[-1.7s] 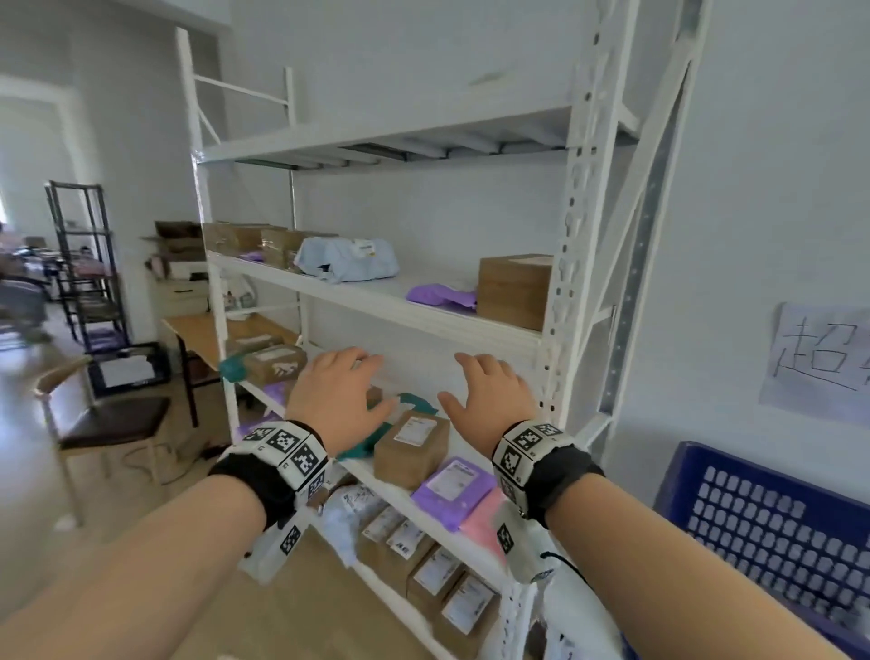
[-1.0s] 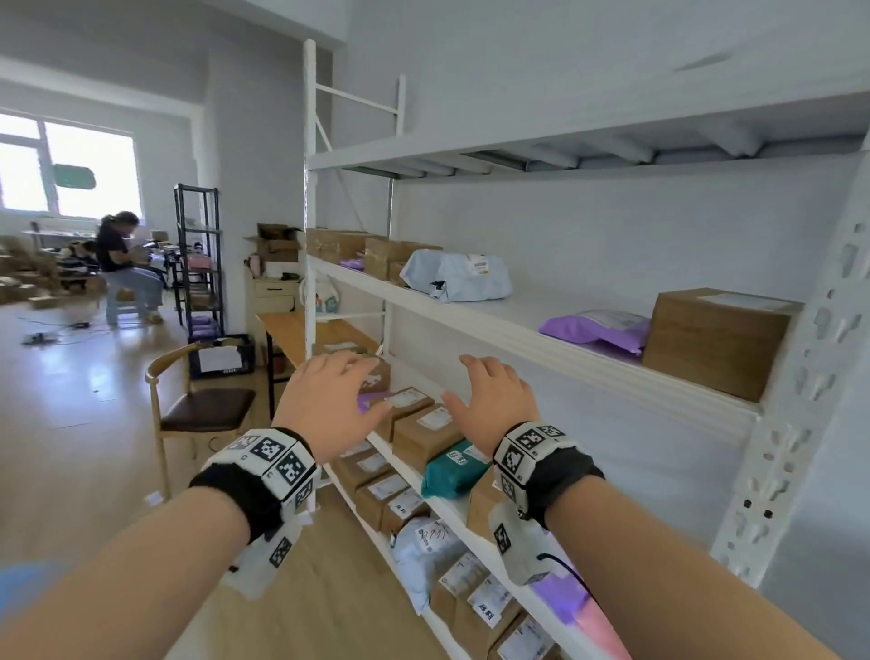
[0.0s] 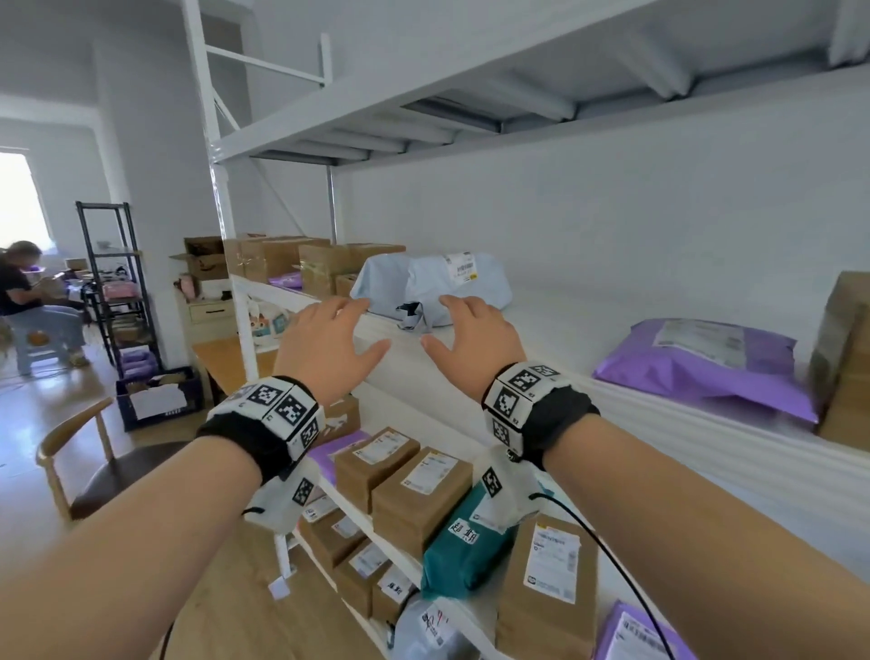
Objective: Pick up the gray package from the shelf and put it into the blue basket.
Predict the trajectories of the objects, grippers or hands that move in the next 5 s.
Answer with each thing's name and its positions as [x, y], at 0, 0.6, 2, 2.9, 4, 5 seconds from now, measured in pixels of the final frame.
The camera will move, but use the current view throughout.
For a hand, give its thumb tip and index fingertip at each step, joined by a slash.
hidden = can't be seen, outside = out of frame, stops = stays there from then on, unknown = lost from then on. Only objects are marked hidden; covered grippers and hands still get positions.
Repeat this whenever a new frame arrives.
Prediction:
gray plastic mailer package: [431, 286] [431, 286] [439, 290] [437, 270] [417, 245] [408, 243]
left hand: [386, 337]/[366, 299] [359, 283]/[352, 248] [391, 273]/[396, 249] [371, 290]/[370, 258] [343, 250]/[352, 241] [347, 273]/[371, 255]
right hand: [425, 332]/[443, 293] [401, 282]/[436, 253] [409, 282]/[450, 259] [402, 304]/[427, 266] [383, 289]/[376, 240] [387, 257]/[388, 224]

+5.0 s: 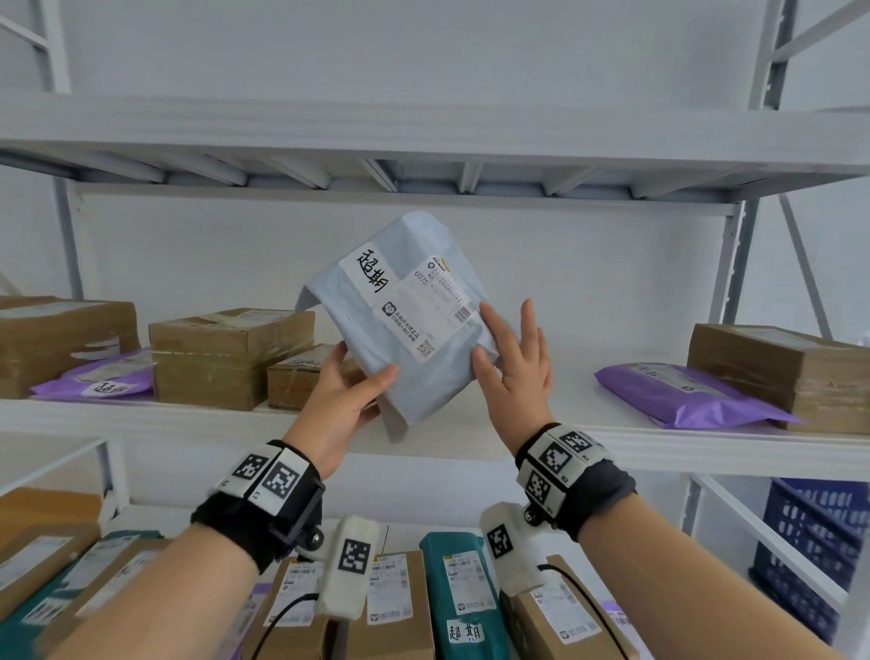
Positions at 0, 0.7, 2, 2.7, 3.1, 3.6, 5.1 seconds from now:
gray plastic mailer package: [405, 317] [412, 319] [450, 340] [497, 353] [566, 376] [835, 470] outside
left hand: [396, 371]/[372, 338] [419, 378]/[408, 355] [355, 324]/[351, 301] [417, 351]/[422, 315] [485, 374]/[493, 343] [707, 442]/[716, 409] outside
right hand: [470, 345]/[480, 307] [484, 328]/[545, 322] [502, 350]/[528, 317] [589, 350]/[574, 341] [667, 381]/[663, 353] outside outside

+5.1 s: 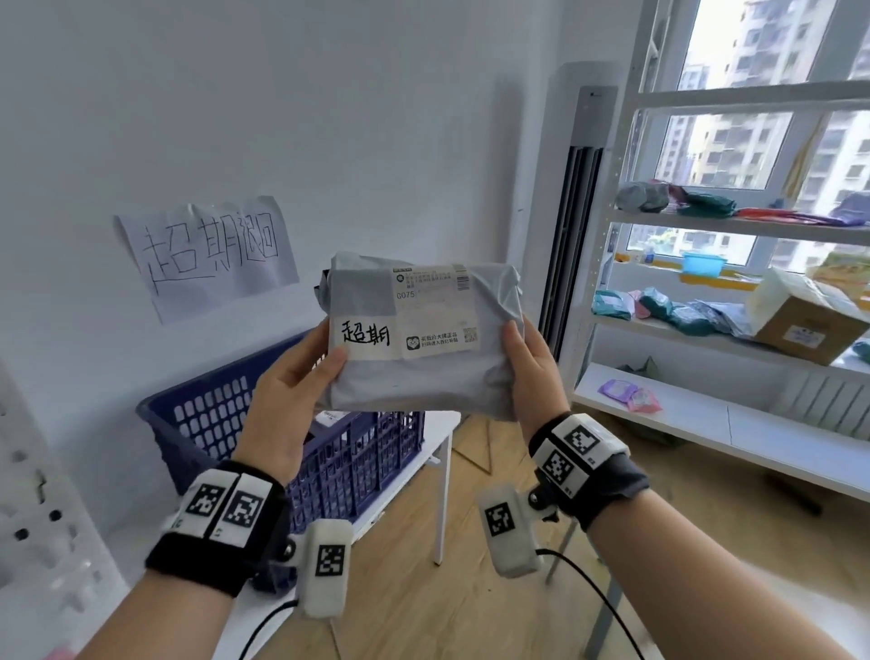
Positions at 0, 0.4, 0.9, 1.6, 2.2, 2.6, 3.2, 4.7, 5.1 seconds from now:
gray plastic mailer package: [421, 336] [398, 293] [381, 267] [308, 277] [306, 306] [313, 338] [338, 365] [343, 384] [341, 389]
left hand: [342, 353]/[340, 316] [343, 307]/[337, 282] [342, 281]/[329, 264] [275, 289]/[259, 278] [271, 314]/[262, 303] [277, 331]/[266, 324] [311, 349]/[306, 339] [330, 378]/[291, 378] [313, 350]/[283, 338]
right hand: [499, 321]/[492, 306] [448, 282]/[443, 273] [406, 260]/[394, 255] [331, 270]/[319, 270] [331, 302]/[325, 300] [335, 341]/[341, 333] [351, 365]/[361, 364] [357, 363]/[340, 350] [328, 342]/[322, 325]

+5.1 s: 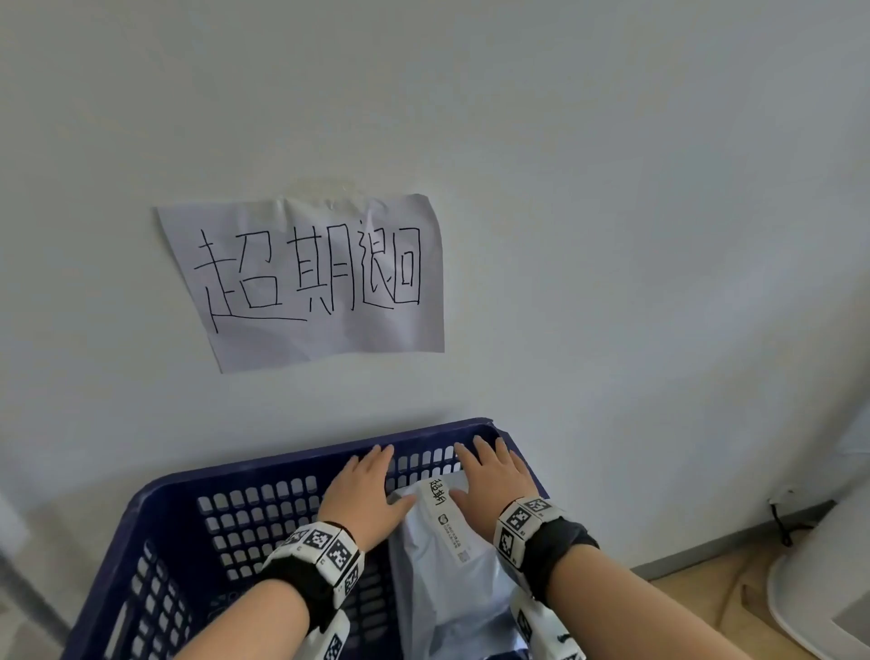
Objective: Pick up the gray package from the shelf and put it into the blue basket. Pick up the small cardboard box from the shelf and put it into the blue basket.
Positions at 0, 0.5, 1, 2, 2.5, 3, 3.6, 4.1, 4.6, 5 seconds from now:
left hand: [416, 487]/[388, 436] [363, 442]/[327, 368] [303, 528]/[195, 411] unknown
right hand: [449, 481]/[457, 434] [394, 424]/[404, 362] [385, 466]/[389, 357] unknown

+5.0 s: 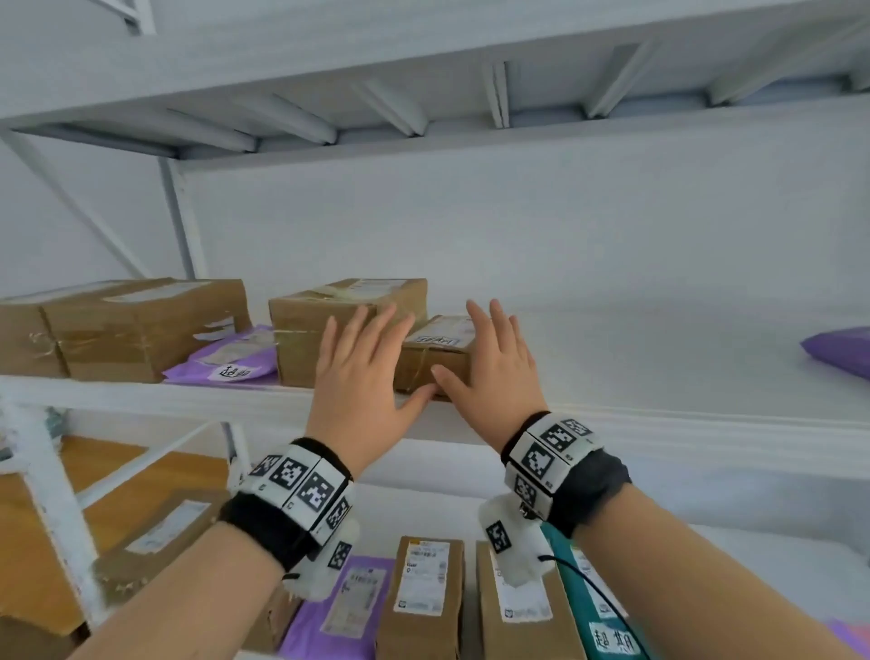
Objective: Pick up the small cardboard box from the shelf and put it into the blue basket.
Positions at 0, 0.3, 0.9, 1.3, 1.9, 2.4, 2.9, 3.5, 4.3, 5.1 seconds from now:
small cardboard box: [442, 351] [445, 350] [462, 342] [474, 335] [476, 327] [478, 320] [473, 332] [474, 345] [475, 372] [549, 387]
left hand: [433, 383]/[408, 323] [423, 379]/[407, 318] [441, 380]/[429, 319] [463, 383]/[434, 307] [480, 387]/[450, 314] [480, 388]/[449, 310] [479, 406]/[441, 326] [465, 434]/[429, 346] [452, 470]/[430, 371] [546, 511]/[499, 388]
right hand: [435, 365]/[473, 299] [435, 370]/[466, 327] [454, 380]/[478, 322] [464, 382]/[490, 323] [479, 394]/[493, 330] [472, 391]/[497, 328] [474, 406]/[514, 319] [467, 430]/[510, 345] [475, 460]/[514, 367] [562, 498]/[612, 382]

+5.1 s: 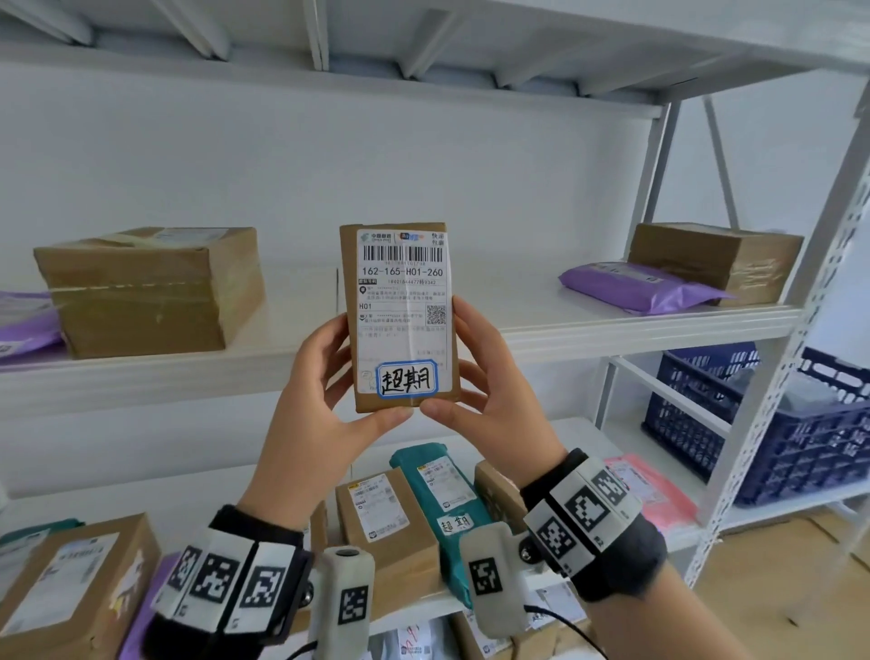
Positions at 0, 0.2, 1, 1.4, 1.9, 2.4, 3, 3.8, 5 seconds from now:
small cardboard box: [400, 317] [474, 319] outside outside outside outside outside outside outside
left hand: [409, 414]/[360, 317] [481, 419]/[438, 323] outside/[864, 381] outside outside outside outside outside outside/[869, 293]
right hand: [420, 402]/[450, 303] [494, 408]/[525, 307] outside outside outside outside outside outside outside

